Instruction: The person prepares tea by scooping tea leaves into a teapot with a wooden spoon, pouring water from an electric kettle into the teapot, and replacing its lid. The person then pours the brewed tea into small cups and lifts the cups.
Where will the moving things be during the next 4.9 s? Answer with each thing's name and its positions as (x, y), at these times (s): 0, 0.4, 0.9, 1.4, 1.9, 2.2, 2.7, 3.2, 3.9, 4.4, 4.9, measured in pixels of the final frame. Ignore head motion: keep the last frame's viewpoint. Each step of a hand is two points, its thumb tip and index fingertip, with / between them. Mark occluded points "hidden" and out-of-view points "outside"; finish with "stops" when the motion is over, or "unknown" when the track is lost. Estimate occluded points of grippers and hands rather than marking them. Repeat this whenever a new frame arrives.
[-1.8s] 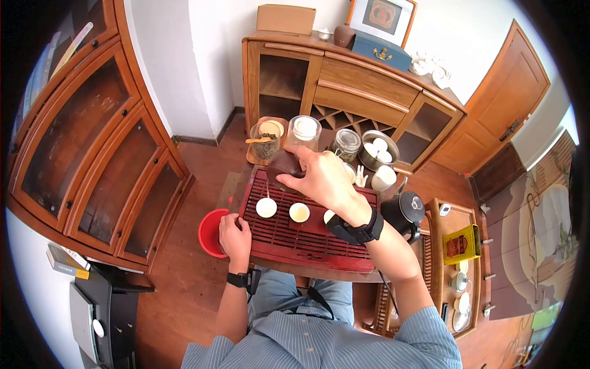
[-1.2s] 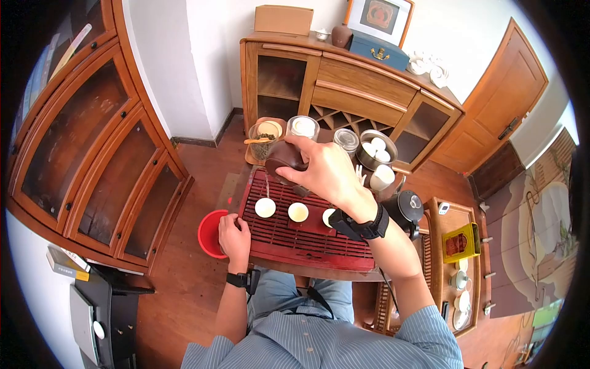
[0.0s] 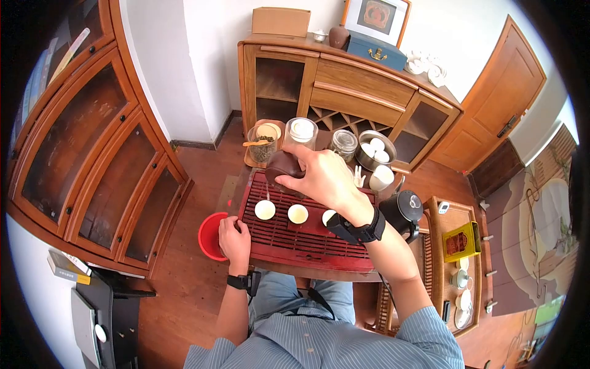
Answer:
brown clay teapot: (284, 169) (283, 171) (282, 176) (282, 179) (308, 171) (354, 189) (364, 217) (365, 221) stops
right hand: (282, 181)/(288, 152) (283, 182)/(288, 153) (279, 187)/(287, 156) (280, 185)/(291, 160) (324, 162)/(315, 163) (366, 182)/(360, 183) (373, 211)/(371, 214) (374, 221)/(377, 225) (380, 242)/(385, 236) stops

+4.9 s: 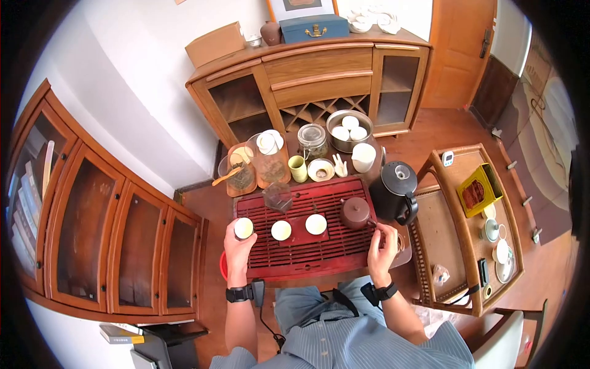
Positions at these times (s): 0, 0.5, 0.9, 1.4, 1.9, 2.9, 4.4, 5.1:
small teacup with white interior: (243, 229) (246, 215) (255, 200) (259, 188) (260, 174) (238, 210) hidden (250, 232)
left hand: (255, 235)/(243, 219) (257, 220)/(246, 209) (267, 208)/(254, 191) (266, 200)/(255, 176) (263, 187)/(258, 159) (250, 217)/(236, 202) (287, 244)/(273, 220) (288, 239)/(276, 222)

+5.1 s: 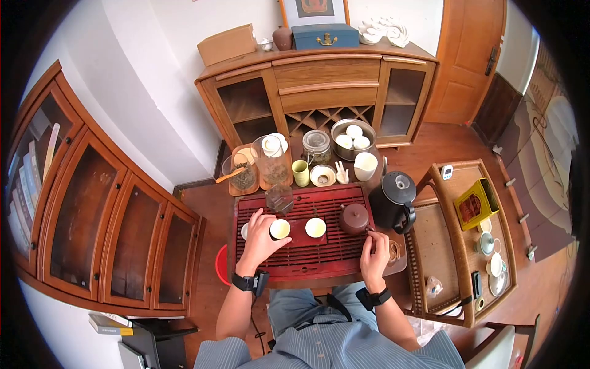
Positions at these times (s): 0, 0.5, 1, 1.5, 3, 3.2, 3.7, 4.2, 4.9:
small teacup with white interior: (279, 230) (257, 214) (262, 196) (268, 190) (285, 232) stops
small teacup with white interior: (315, 228) (315, 228) (315, 228) (315, 228) (315, 228) (315, 228) (315, 228) (317, 228) (278, 205)
left hand: (287, 241)/(277, 223) (270, 221)/(255, 207) (267, 205)/(260, 186) (262, 199)/(272, 179) (291, 244)/(283, 219) (293, 242)/(284, 217) (318, 242)/(313, 215) (319, 240)/(313, 221) (288, 214)/(274, 197)

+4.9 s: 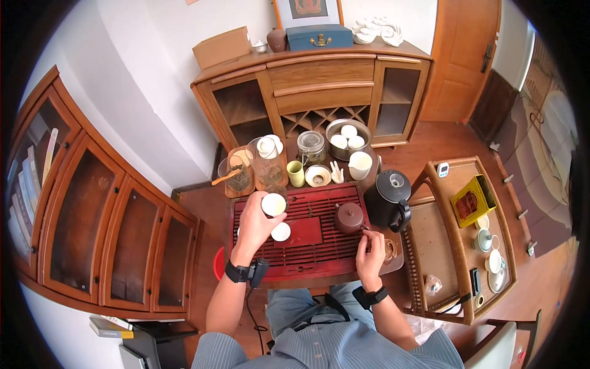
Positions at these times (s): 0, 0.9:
small teacup with white interior: (273, 206) (265, 194)
left hand: (283, 214)/(268, 198) (266, 205)/(264, 182)

